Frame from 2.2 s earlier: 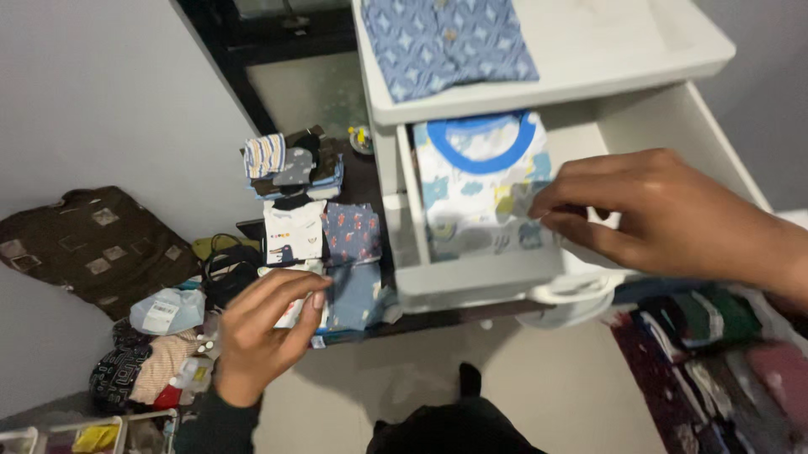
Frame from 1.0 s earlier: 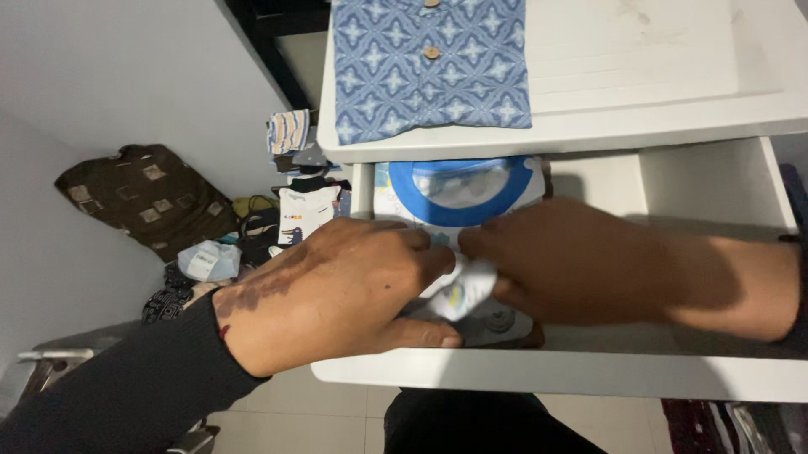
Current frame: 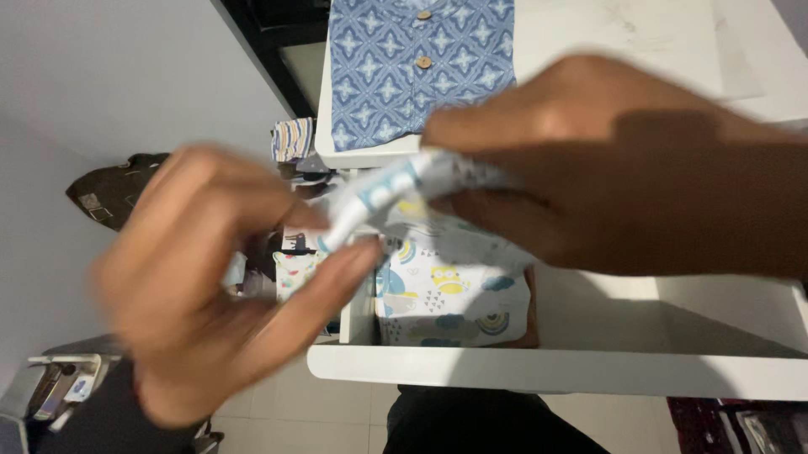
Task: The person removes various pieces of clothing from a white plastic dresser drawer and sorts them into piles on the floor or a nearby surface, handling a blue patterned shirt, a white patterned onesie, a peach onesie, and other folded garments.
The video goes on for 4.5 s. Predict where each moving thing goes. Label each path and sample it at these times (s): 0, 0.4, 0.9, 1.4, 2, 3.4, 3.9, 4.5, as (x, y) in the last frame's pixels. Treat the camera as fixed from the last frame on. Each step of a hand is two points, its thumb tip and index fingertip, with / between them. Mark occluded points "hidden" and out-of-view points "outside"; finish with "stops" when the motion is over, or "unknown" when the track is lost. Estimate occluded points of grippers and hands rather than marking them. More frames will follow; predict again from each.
white owl-print shirt with blue collar: (410, 195) (137, 240) (250, 225) (227, 235) (230, 244) (247, 278) (252, 276) (237, 289)
white owl-print pants: (452, 288) (452, 288) (452, 288) (436, 252) (444, 245) (437, 242) stops
left hand: (368, 246)/(322, 223) (129, 246)/(300, 209) (119, 252)/(197, 175) (110, 284)/(147, 232) (114, 291)/(166, 226) (141, 329)/(183, 289) (145, 327)/(199, 268) (124, 338)/(181, 282)
right hand: (453, 227)/(447, 198) (315, 267)/(269, 173) (468, 277)/(443, 237) (501, 341)/(452, 302) (483, 321)/(461, 303) (517, 318)/(465, 296) (484, 297)/(449, 279) (496, 303)/(456, 284)

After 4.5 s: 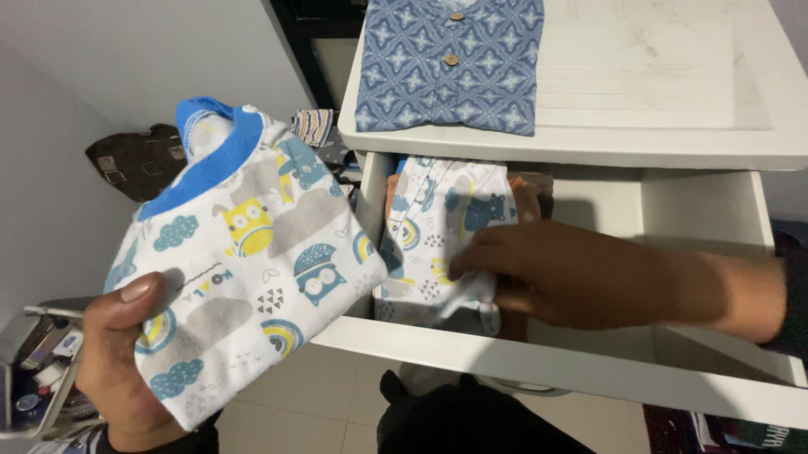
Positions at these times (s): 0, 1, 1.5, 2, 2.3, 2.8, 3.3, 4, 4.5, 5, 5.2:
white owl-print shirt with blue collar: (244, 261) (248, 266) (243, 293) (293, 372) (306, 417) outside hidden hidden hidden hidden hidden
white owl-print pants: (442, 242) (445, 218) (429, 209) (469, 132) (455, 200) (201, 366) (336, 426) (355, 418) (355, 422) (370, 395) (368, 378)
left hand: (134, 290)/(191, 246) (136, 318)/(189, 268) (129, 353)/(144, 327) (201, 420)/(267, 333) (229, 447)/(299, 405) outside (282, 433)/(315, 421) (310, 421)/(344, 415) (303, 425)/(333, 419) (313, 427)/(341, 421) (307, 395)/(331, 388)
right hand: (494, 303)/(457, 281) (495, 259)/(467, 229) (450, 236)/(448, 236) (501, 128)/(455, 114) (390, 273)/(350, 246) outside outside outside outside (336, 426)/(337, 407) (335, 399)/(337, 382)

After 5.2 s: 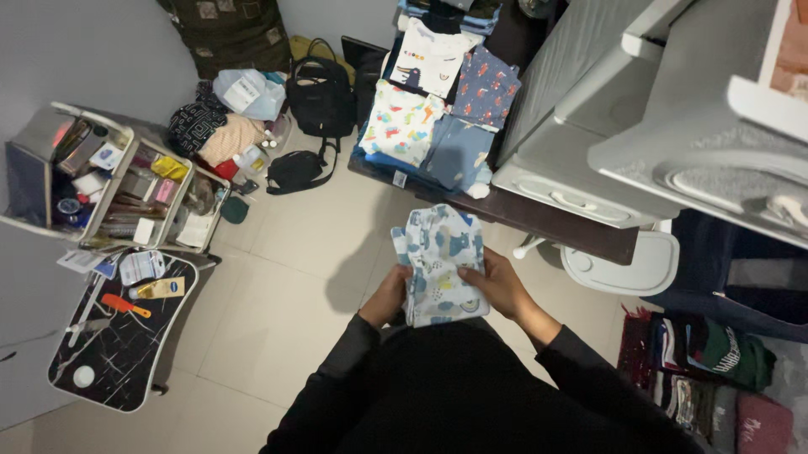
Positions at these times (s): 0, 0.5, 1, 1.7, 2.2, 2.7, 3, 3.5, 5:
white owl-print pants: (444, 265) (457, 212) (463, 153) (447, 133) (452, 127) (474, 146) stops
folded peach baby outfit: (793, 57) (793, 57) (793, 57) (793, 57) (793, 57) (793, 57) (793, 57) (793, 57) outside
left hand: (408, 263)/(426, 262) (440, 209)/(436, 189) (447, 147)/(438, 123) (420, 126)/(426, 107) (395, 131)/(403, 113) (423, 123)/(428, 108) (506, 93)/(511, 85) (762, 67)/(769, 57) outside
right hand: (460, 271)/(456, 256) (471, 210)/(478, 189) (472, 160)/(487, 146) (461, 143)/(479, 130) (426, 147)/(443, 113) (433, 157)/(440, 138) (474, 166)/(482, 133) outside outside

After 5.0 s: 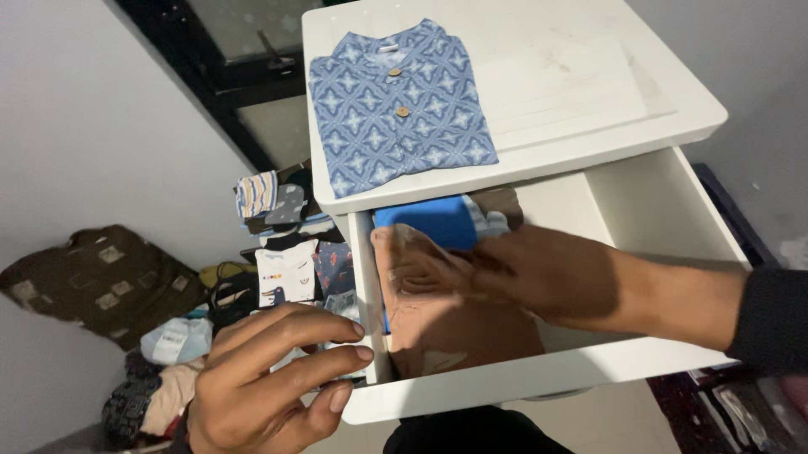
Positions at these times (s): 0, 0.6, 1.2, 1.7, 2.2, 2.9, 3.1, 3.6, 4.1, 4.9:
folded peach baby outfit: (448, 303) (448, 306) (456, 294) (492, 235) (616, 193) outside outside outside outside outside
left hand: (350, 378)/(353, 353) (360, 383)/(358, 365) (366, 399)/(367, 374) (372, 424)/(373, 397) outside outside outside outside outside outside
right hand: (510, 299)/(484, 280) (495, 304)/(487, 302) (498, 306)/(470, 277) (545, 241)/(511, 222) (503, 251)/(485, 214) outside outside/(318, 442) outside outside outside

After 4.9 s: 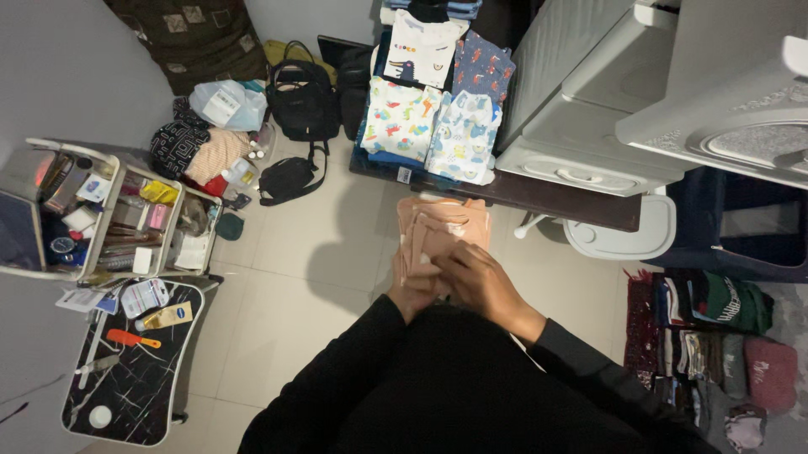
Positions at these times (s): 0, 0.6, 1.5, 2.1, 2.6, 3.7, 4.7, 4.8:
folded peach baby outfit: (442, 240) (459, 209) (482, 84) (467, 72) (454, 68) (422, 27) stops
white garment with multicolour print: (400, 120) (400, 120) (400, 120) (400, 120) (400, 120) (395, 98) (391, 88) (388, 84)
folded plain blue shirt: (391, 159) (391, 159) (391, 159) (391, 159) (391, 159) (391, 159) (391, 137) (389, 135)
left hand: (445, 268)/(447, 249) (434, 236)/(437, 214) (452, 122)/(447, 122) (437, 122)/(433, 117) (419, 131)/(419, 120) (373, 121)/(377, 114) (378, 130)/(380, 137) (376, 125)/(380, 128)
right hand: (445, 289)/(435, 257) (473, 238)/(465, 232) (478, 156)/(482, 143) (469, 154)/(478, 150) (462, 152)/(487, 143) (382, 124)/(384, 94) (394, 92)/(397, 84) (394, 85)/(397, 79)

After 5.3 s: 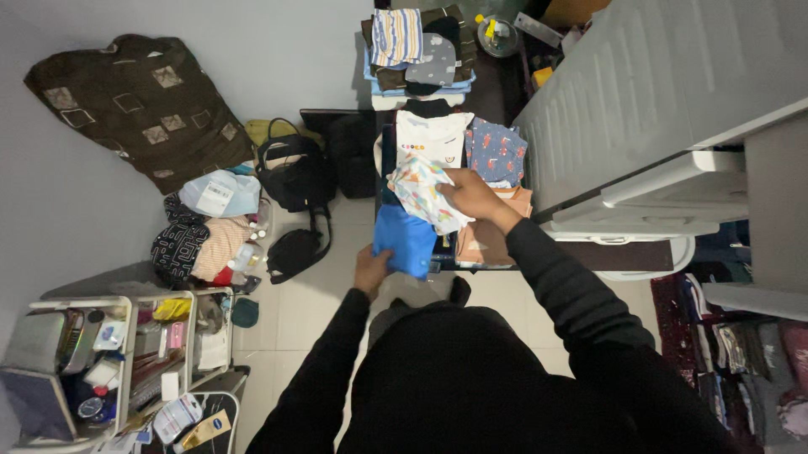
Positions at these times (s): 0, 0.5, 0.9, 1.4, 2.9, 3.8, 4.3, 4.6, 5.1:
white garment with multicolour print: (425, 192) (413, 170) (416, 217) (430, 214) hidden hidden hidden hidden hidden
folded plain blue shirt: (404, 240) (368, 272) (358, 274) (377, 223) (406, 213) (445, 206) stops
left hand: (391, 252)/(392, 247) (352, 281)/(354, 271) (346, 284)/(348, 274) (362, 243)/(359, 225) (425, 245)/(431, 221) (563, 234)/(570, 222) outside outside outside
right hand: (439, 188)/(433, 182) (435, 195)/(424, 176) (423, 251)/(410, 228) (412, 277)/(409, 241) (428, 196)/(433, 181) (626, 328)/(629, 315) outside outside outside

